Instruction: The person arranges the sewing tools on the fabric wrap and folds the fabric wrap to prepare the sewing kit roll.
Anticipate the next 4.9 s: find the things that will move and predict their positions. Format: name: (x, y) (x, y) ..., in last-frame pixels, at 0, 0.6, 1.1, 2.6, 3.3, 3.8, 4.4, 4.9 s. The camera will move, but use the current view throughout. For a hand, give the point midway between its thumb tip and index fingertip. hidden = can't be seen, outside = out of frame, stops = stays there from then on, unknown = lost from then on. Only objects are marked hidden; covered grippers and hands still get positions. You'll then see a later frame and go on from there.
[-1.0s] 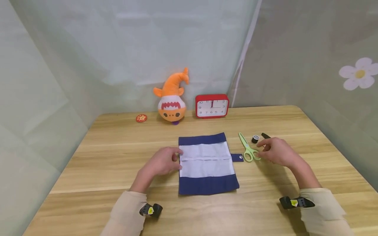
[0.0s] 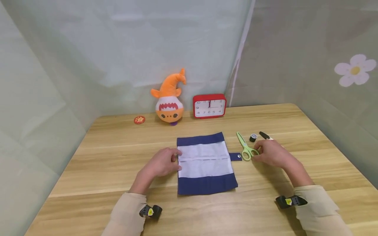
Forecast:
light green scissors: (246, 148) (244, 148) (242, 146) (236, 139) (217, 142) (212, 147) (208, 148) (205, 147)
right hand: (247, 156) (247, 154) (246, 148) (241, 142) (224, 141) (218, 142) (213, 141) (208, 138)

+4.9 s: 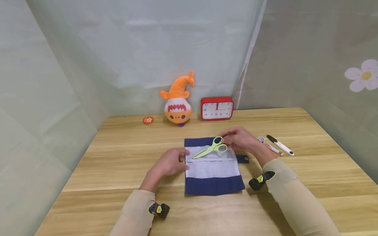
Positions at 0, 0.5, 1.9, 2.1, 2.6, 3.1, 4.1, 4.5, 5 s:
light green scissors: (212, 148) (208, 145) (196, 150) (196, 150) (194, 151) (193, 154) (191, 159) stops
right hand: (215, 139) (207, 133) (198, 137) (198, 140) (194, 141) (191, 143) (190, 147) stops

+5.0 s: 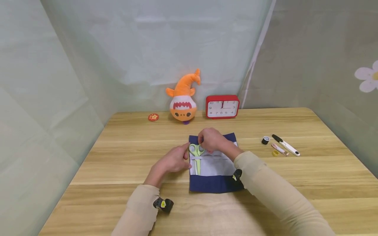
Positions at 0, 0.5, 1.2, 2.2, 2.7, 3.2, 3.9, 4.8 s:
light green scissors: (197, 157) (198, 157) (198, 157) (201, 165) stops
black thread spool: (265, 140) (265, 140) (265, 140) (265, 140) (265, 140) (265, 140) (263, 140) (233, 136)
left hand: (184, 154) (184, 154) (184, 155) (190, 152) (200, 157) (199, 159) stops
right hand: (194, 146) (195, 146) (196, 147) (254, 129) (261, 134) (260, 136) (257, 137) (228, 134)

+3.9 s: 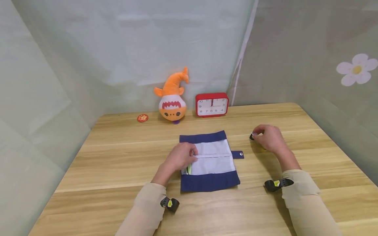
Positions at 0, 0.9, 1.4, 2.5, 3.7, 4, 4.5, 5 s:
black thread spool: (252, 136) (223, 134) (206, 138) (201, 149) stops
right hand: (247, 134) (218, 132) (201, 137) (197, 148) (195, 149) (194, 148) (193, 149) (193, 154)

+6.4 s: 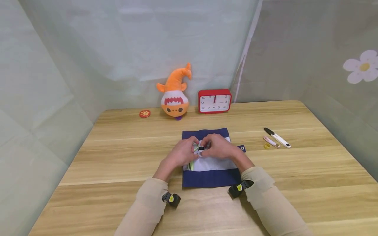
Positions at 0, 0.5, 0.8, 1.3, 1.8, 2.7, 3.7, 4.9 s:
white thread snips with black cap: (278, 138) (278, 138) (278, 138) (278, 138) (278, 138) (278, 138) (277, 137) (242, 123)
left hand: (193, 151) (193, 151) (192, 151) (193, 151) (195, 153) (201, 154) stops
right hand: (195, 152) (196, 155) (196, 156) (196, 156) (197, 152) (279, 138) (278, 142) (245, 117)

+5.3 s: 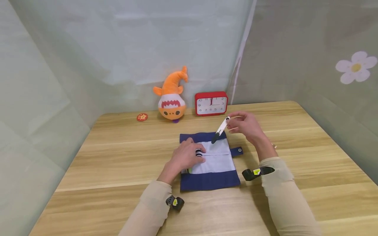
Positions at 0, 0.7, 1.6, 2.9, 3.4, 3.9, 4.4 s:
white thread snips with black cap: (221, 130) (212, 137) (209, 141) (206, 154) (206, 156) stops
right hand: (222, 120) (210, 125) (205, 131) (199, 142) (199, 144) (199, 146) (218, 129)

